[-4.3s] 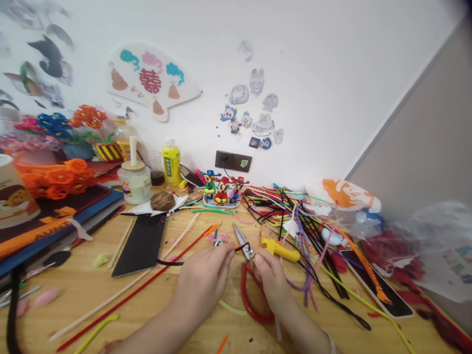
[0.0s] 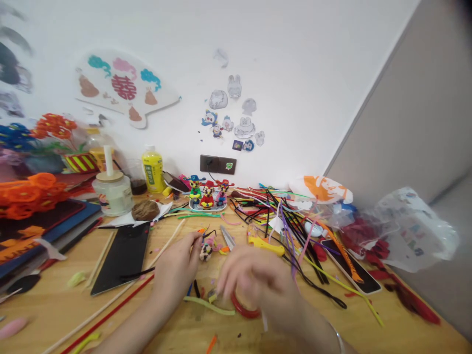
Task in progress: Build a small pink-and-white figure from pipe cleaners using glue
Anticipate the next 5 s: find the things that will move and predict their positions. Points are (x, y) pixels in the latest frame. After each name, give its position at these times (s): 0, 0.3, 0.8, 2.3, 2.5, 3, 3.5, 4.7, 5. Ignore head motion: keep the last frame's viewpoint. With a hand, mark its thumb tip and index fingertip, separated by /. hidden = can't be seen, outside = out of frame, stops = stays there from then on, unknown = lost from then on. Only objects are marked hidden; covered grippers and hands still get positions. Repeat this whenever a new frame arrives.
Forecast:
long black pipe cleaner: (168, 260) (170, 263) (170, 262) (162, 260) (170, 257) (184, 261) (181, 276) (180, 282) (178, 283)
red and yellow handled scissors: (233, 251) (233, 251) (233, 251) (244, 265) (250, 284) (256, 292) (265, 299) (263, 283) (253, 284)
yellow hot glue gun: (264, 245) (256, 245) (254, 245) (262, 243) stops
left hand: (201, 241)/(201, 240) (202, 242)/(202, 242) (203, 242)/(204, 244) (194, 237)/(198, 238) (198, 241)/(203, 242) (208, 250)/(214, 254) (221, 262)/(225, 270) (220, 264)/(221, 270) (218, 266)/(220, 272)
right hand: (231, 279)/(226, 297) (265, 232)/(260, 231) (259, 244)/(249, 237) (237, 280)/(238, 250) (249, 310)/(246, 259) (249, 325)/(250, 266) (258, 312)/(261, 306) (264, 287)/(264, 284) (258, 289)/(261, 282)

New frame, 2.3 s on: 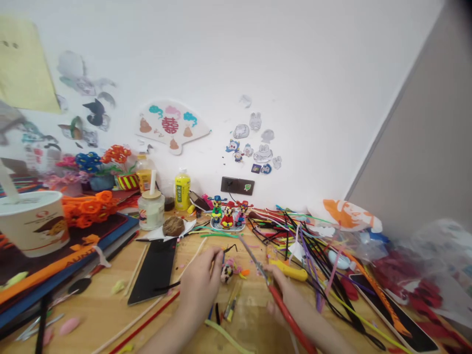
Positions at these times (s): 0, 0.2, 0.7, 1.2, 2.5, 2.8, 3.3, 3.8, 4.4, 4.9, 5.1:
long black pipe cleaner: (193, 275) (201, 273) (213, 278) (208, 295) (205, 302) (203, 302) hidden hidden (214, 286) (221, 288) (221, 289)
red and yellow handled scissors: (272, 288) (281, 308) (287, 319) (295, 332) (290, 313) (280, 312) (278, 322) stops
left hand: (221, 255)/(223, 257) (226, 259)/(229, 262) (234, 270)/(239, 275) (245, 284)/(248, 294) (242, 287)/(243, 294) (240, 289)/(242, 296) unknown
right hand: (261, 307)/(260, 273) (275, 344)/(270, 285) outside/(274, 294) (285, 349)/(287, 344) (289, 321)/(289, 317) (282, 322)/(285, 314) (250, 220)/(251, 217) (258, 210)/(258, 211) (247, 279)/(248, 274) (250, 282)/(251, 282) (249, 281)/(250, 284)

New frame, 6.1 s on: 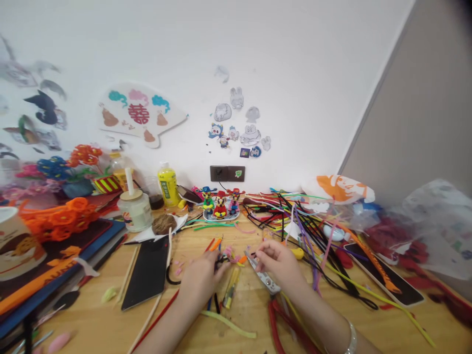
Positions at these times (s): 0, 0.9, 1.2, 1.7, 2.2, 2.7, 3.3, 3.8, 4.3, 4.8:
long black pipe cleaner: (190, 279) (219, 270) (219, 271) (228, 275) (222, 268) (231, 273) (220, 259) stops
yellow hot glue gun: (294, 253) (294, 253) (294, 253) (294, 253) (294, 253) (294, 253) (294, 253) (274, 251) (278, 235) (319, 220)
pink-and-white pipe cleaner figure: (224, 257) (236, 254) (238, 254) (241, 262) (243, 263) (245, 267) (236, 258) stops
small black pipe cleaner snippet: (255, 254) hidden hidden (245, 264) hidden hidden (251, 313) stops
left hand: (224, 262)/(221, 255) (243, 262)/(233, 256) (242, 261)/(233, 260) (248, 270)/(238, 254) (242, 259)/(241, 254) (249, 271)/(247, 263) (234, 257)/(233, 251) (233, 254)/(233, 255) stops
right hand: (253, 251)/(257, 255) (245, 263)/(250, 265) (246, 260)/(247, 260) (246, 260)/(246, 263) (247, 260)/(245, 262) (247, 264)/(245, 267) (253, 303)/(250, 312) (289, 251)/(276, 239) (290, 242)/(282, 229) (315, 226)/(316, 218)

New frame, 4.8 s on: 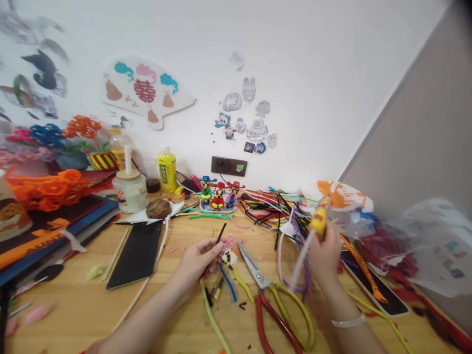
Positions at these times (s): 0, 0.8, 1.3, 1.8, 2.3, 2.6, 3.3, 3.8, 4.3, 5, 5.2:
long black pipe cleaner: (215, 248) (217, 248) (216, 249) (217, 248) (216, 248) (216, 248) (224, 258) (228, 261) stops
yellow hot glue gun: (319, 222) (274, 252) (274, 250) (275, 251) (275, 250) (286, 255) stops
pink-and-white pipe cleaner figure: (229, 254) (229, 257) (229, 257) (229, 258) (228, 258) (228, 257) (238, 268) (242, 272) stops
left hand: (227, 244)/(228, 247) (228, 245)/(229, 247) (229, 245)/(229, 247) (229, 245)/(228, 248) (227, 244)/(228, 245) (227, 244)/(227, 244) (240, 258)/(236, 259) (243, 262)/(239, 262) stops
right hand: (313, 228)/(314, 220) (272, 255)/(268, 271) (272, 254)/(272, 272) (271, 254)/(273, 271) (291, 253)/(280, 244) (255, 291)/(250, 289) (255, 268)/(252, 274) (253, 271)/(250, 275) stops

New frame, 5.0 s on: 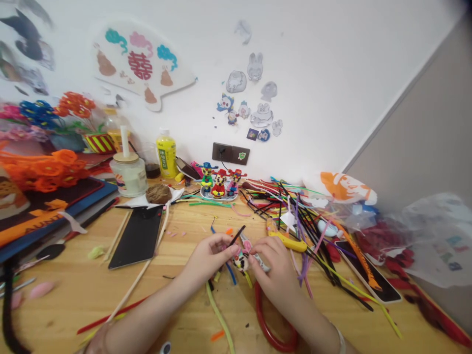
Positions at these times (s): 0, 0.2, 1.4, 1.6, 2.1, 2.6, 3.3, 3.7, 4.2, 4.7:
long black pipe cleaner: (228, 247) (227, 247) (222, 243) (224, 243) (207, 246) (211, 239) (214, 263) (209, 266) (212, 263) (213, 266)
pink-and-white pipe cleaner figure: (242, 258) (241, 258) (240, 249) (242, 248) (244, 248) (231, 285) (231, 292) stops
left hand: (244, 249)/(239, 249) (243, 248)/(239, 249) (239, 241)/(232, 244) (240, 243)/(234, 243) (217, 229)/(218, 225) (221, 233)/(222, 230) (242, 260)/(240, 275) (240, 260)/(237, 274) (243, 265)/(245, 265) (244, 262)/(239, 279)
right hand: (254, 257)/(249, 259) (252, 257)/(248, 259) (248, 260)/(249, 253) (248, 260)/(246, 253) (253, 249)/(250, 252) (245, 275)/(239, 279) (253, 248)/(250, 247) (247, 261)/(248, 267) (243, 264)/(239, 259) (245, 266)/(241, 271)

